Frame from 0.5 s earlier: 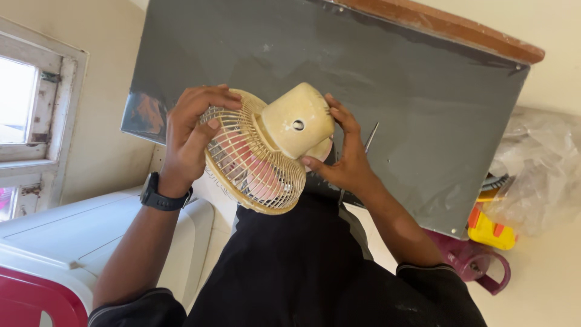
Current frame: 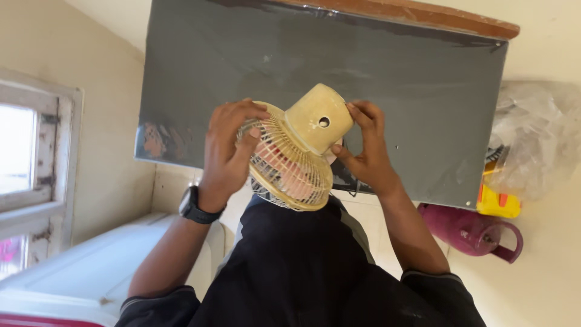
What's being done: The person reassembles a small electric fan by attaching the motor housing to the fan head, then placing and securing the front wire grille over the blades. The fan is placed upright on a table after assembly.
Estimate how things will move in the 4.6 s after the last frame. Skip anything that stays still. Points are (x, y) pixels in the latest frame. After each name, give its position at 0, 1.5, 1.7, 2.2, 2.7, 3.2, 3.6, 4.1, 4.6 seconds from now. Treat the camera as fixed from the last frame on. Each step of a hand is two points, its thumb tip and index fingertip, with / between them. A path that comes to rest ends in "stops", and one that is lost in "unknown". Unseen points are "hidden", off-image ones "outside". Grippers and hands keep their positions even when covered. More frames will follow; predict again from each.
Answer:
cream table fan with pink blades: (295, 150) (296, 156) (296, 157) (294, 157) (328, 157) (329, 169) (334, 163) (338, 168) (340, 161)
left hand: (255, 130)/(262, 117) (251, 133)/(257, 123) (259, 136)/(260, 121) (242, 176)/(274, 127) (290, 172)/(304, 130) (305, 181)/(312, 145) (329, 161)/(317, 137) (301, 175)/(315, 132) (259, 154)/(297, 121)
right hand: (330, 145)/(349, 105) (317, 233)/(337, 131) (314, 221)/(318, 137) (319, 218)/(320, 146) (360, 223)/(352, 138) (363, 236)/(355, 148) (375, 214)/(371, 126) (418, 193)/(397, 126) (421, 161)/(389, 121)

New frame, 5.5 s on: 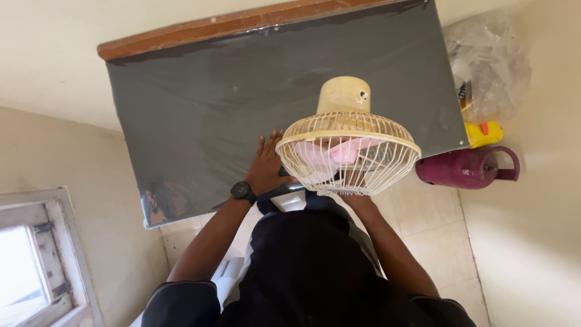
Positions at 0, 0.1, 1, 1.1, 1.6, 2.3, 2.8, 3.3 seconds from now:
left hand: (299, 180)/(288, 137) (299, 179)/(287, 137) (310, 137)/(283, 108) (308, 136)/(283, 107) (301, 146)/(280, 121) (335, 228)/(301, 187) (352, 235)/(312, 194) (362, 227)/(321, 187)
right hand: (328, 179)/(337, 155) (329, 177)/(338, 154) (333, 135)/(336, 119) (333, 134)/(334, 117) (341, 144)/(349, 116) (366, 232)/(408, 180) (378, 230)/(425, 180) (396, 222)/(441, 170)

